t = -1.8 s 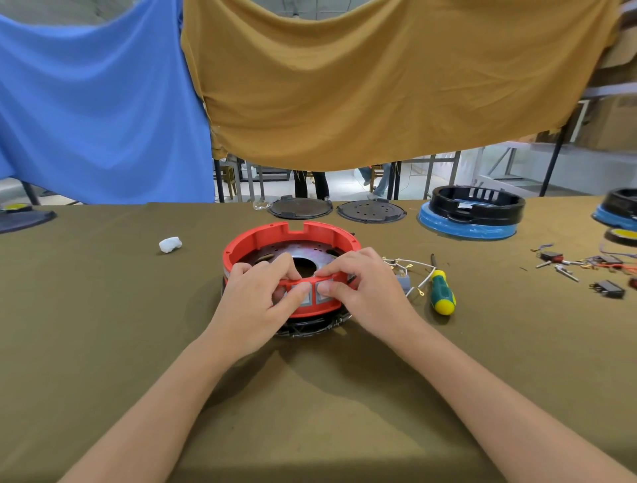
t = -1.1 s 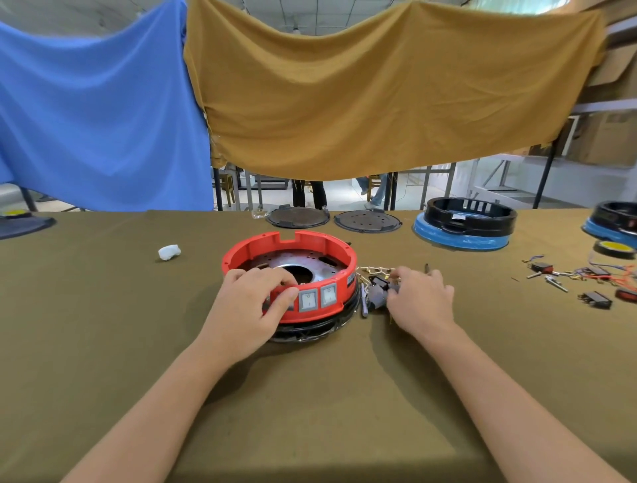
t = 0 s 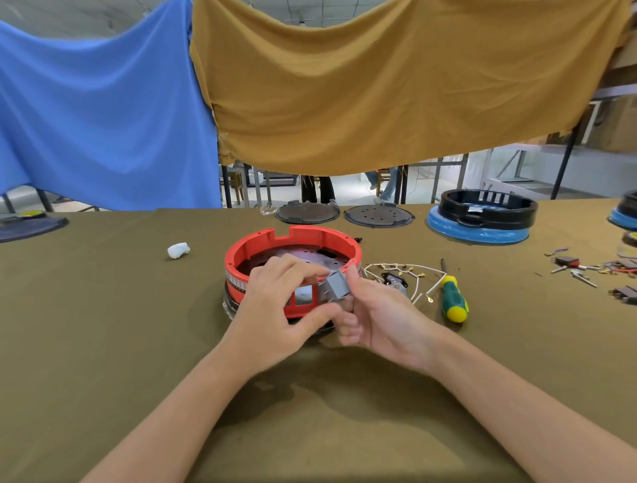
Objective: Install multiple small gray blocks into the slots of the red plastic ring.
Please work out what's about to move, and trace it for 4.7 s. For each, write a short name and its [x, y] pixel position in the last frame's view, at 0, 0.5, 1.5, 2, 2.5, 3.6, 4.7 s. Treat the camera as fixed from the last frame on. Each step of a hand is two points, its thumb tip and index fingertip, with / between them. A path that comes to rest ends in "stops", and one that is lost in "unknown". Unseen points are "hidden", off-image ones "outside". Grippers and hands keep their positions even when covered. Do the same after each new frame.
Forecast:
small gray switch block: [335, 287] [336, 274] [336, 284] [325, 296] [322, 294] [321, 298] [313, 304]
left hand: [337, 302]/[329, 273] [314, 291]/[319, 262] [304, 285]/[313, 280] [305, 289]/[311, 283] [308, 290]/[312, 285] [315, 289]/[318, 286] [316, 287]/[312, 293]
right hand: [342, 266]/[326, 292] [342, 268]/[321, 283] [337, 290]/[342, 271] [321, 307]/[340, 290] [316, 304]/[335, 288] [334, 290]/[329, 287] [323, 288]/[317, 278]

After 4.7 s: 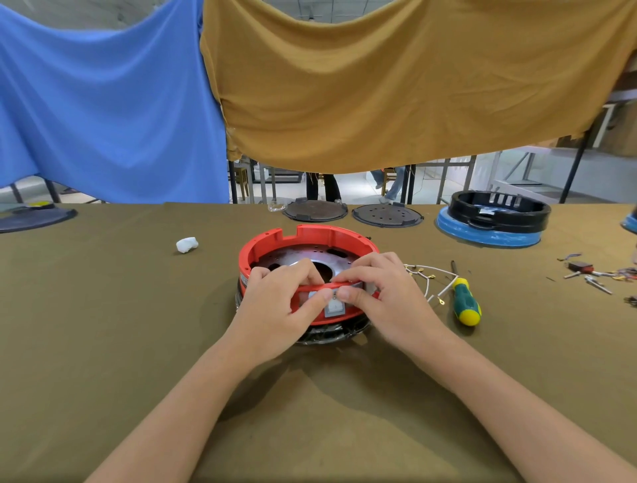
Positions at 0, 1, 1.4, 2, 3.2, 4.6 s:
left hand: [329, 286]/[324, 292] [329, 291]/[325, 293] [328, 288]/[324, 293] [328, 288]/[325, 292] [323, 302]/[326, 293] [318, 284]/[313, 291]
right hand: [335, 287]/[329, 276] [333, 290]/[328, 281] [332, 288]/[328, 282] [336, 285]/[329, 282] [343, 300]/[332, 276] [425, 266]/[410, 254]

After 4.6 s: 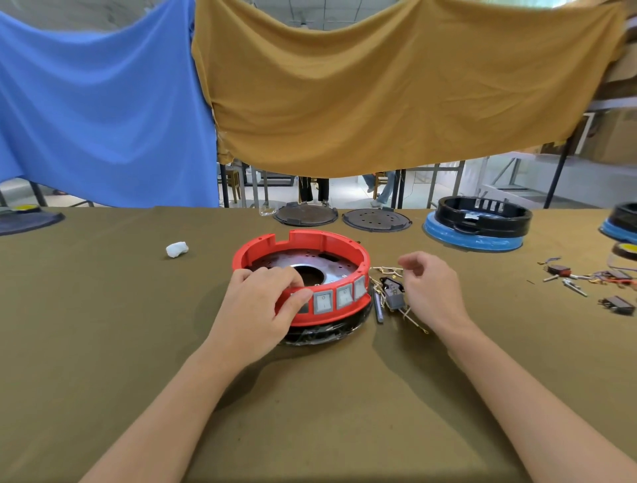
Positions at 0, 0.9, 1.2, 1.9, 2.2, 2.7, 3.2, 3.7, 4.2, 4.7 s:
red plastic ring housing: [302, 278] [290, 276] stops
small gray switch block: [394, 298] [365, 261] [348, 273] [333, 288] [331, 286] [334, 293] [331, 288] [328, 283] [332, 281] [323, 297]
left hand: [306, 289]/[301, 296] [300, 291]/[306, 285] [310, 286]/[311, 278] [326, 301]/[323, 265] [325, 295]/[320, 279] [332, 305]/[324, 281] [324, 298]/[323, 275] [305, 292]/[317, 270] [299, 286]/[301, 286] [295, 286]/[306, 282]
right hand: [411, 270]/[397, 258] [371, 257]/[354, 250] [355, 270]/[333, 259] [341, 281]/[318, 276] [339, 276]/[316, 283] [337, 285]/[313, 292] [339, 280]/[316, 272] [336, 288]/[320, 267] [338, 288]/[330, 266] [325, 307]/[327, 286]

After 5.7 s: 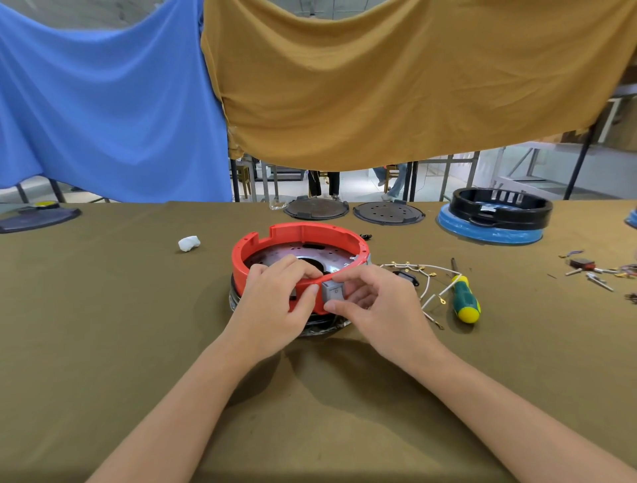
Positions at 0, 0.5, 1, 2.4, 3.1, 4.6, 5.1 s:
red plastic ring housing: [301, 270] [304, 272] [305, 273] [314, 273] [314, 272] [320, 275] [319, 274]
small gray switch block: [333, 293] [334, 296] [330, 299] [331, 302] [330, 297] [278, 307] [278, 307]
left hand: [315, 286]/[324, 280] [327, 288]/[328, 284] [327, 287]/[326, 285] [324, 283]/[326, 287] [319, 296]/[327, 288] [328, 292]/[302, 289] [325, 291]/[306, 289]
right hand: [326, 305]/[330, 280] [335, 291]/[335, 270] [338, 285]/[332, 270] [333, 280]/[335, 279] [339, 287]/[332, 274] [334, 284]/[332, 276] [343, 285]/[339, 273]

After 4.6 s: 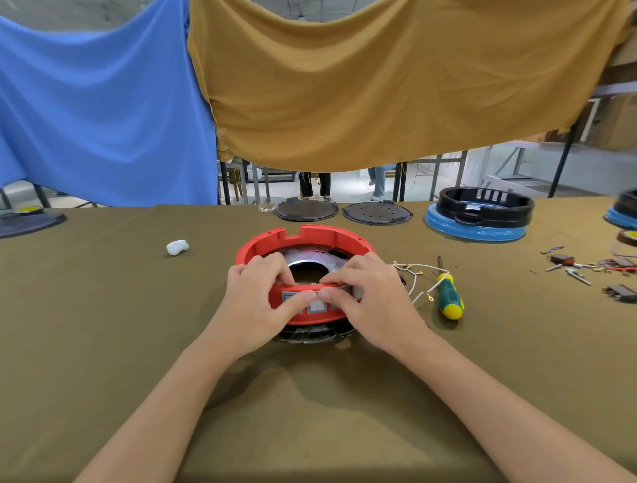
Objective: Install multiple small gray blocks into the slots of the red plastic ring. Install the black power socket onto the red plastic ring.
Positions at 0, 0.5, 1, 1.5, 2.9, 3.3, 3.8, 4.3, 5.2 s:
red plastic ring housing: [307, 276] [306, 275] [305, 276] [302, 277] [299, 283] [310, 294] [309, 300] stops
black power socket: hidden hidden hidden [391, 280] [396, 255] [402, 251] [313, 218] [302, 232] [306, 236]
left hand: [314, 292]/[289, 291] [311, 292]/[293, 290] [315, 291]/[285, 290] [313, 291]/[282, 288] [247, 277]/[261, 258] [257, 275]/[266, 272] [282, 238]/[287, 241] [283, 238]/[292, 241] [292, 232]/[302, 220]
right hand: [320, 285]/[319, 277] [329, 285]/[326, 274] [336, 283]/[330, 275] [384, 239]/[375, 233] [401, 252]/[390, 248] [410, 242]/[380, 250] [317, 220]/[304, 210] [305, 230]/[295, 227] [322, 209]/[310, 207]

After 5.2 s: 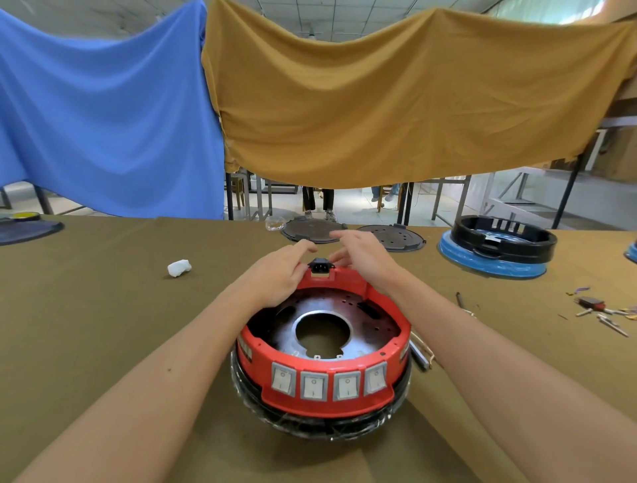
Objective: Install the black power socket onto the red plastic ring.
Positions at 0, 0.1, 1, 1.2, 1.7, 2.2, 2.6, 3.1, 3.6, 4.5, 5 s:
black power socket: [320, 266] [320, 266] [319, 265] [320, 258] [307, 249] [318, 255] [315, 258] [323, 263] [319, 268] stops
left hand: [305, 262]/[316, 249] [304, 260]/[319, 251] [302, 264]/[310, 264] [307, 265]/[313, 255] [313, 251]/[304, 261] [305, 251]/[306, 257] [303, 249]/[302, 258] [293, 260]/[310, 252] [294, 261]/[314, 254] [294, 261]/[314, 260] [314, 269]/[321, 261]
right hand: [339, 238]/[325, 234] [334, 245]/[323, 249] [325, 252]/[318, 254] [327, 245]/[317, 256] [315, 244]/[314, 249] [325, 242]/[321, 261] [321, 243]/[319, 258] [327, 247]/[326, 263] [322, 253]/[322, 267] [319, 257]/[324, 273] [333, 254]/[325, 265]

